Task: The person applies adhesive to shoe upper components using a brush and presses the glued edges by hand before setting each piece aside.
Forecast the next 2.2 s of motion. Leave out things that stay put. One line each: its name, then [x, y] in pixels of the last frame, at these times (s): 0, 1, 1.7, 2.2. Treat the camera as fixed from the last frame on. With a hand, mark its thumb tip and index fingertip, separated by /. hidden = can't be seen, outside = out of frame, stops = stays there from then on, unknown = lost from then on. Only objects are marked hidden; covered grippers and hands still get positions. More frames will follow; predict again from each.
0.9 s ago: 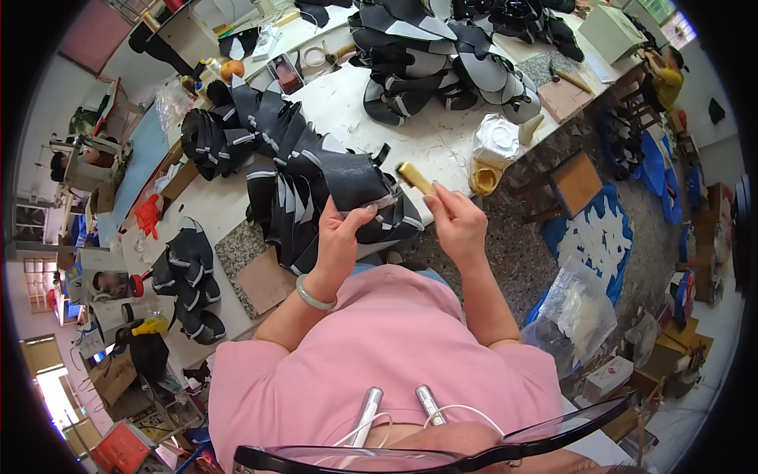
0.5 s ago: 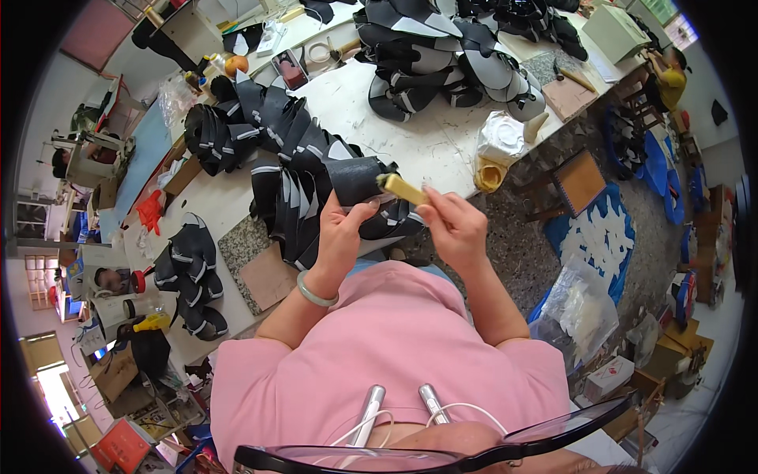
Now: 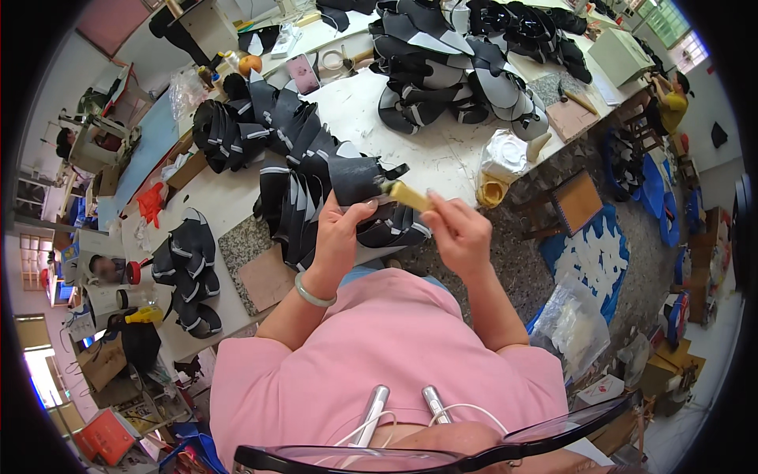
black shoe upper piece: [355, 179] [254, 189] [227, 195] [140, 188]
yellowish glue brush: [410, 197] [304, 152] [260, 119] [324, 126]
left hand: [370, 204]/[367, 182] [258, 193]/[255, 177] [220, 190]/[225, 171] [134, 201]/[129, 194]
right hand: [432, 211]/[437, 193] [316, 166]/[314, 148] [275, 126]/[272, 114] [332, 137]/[331, 135]

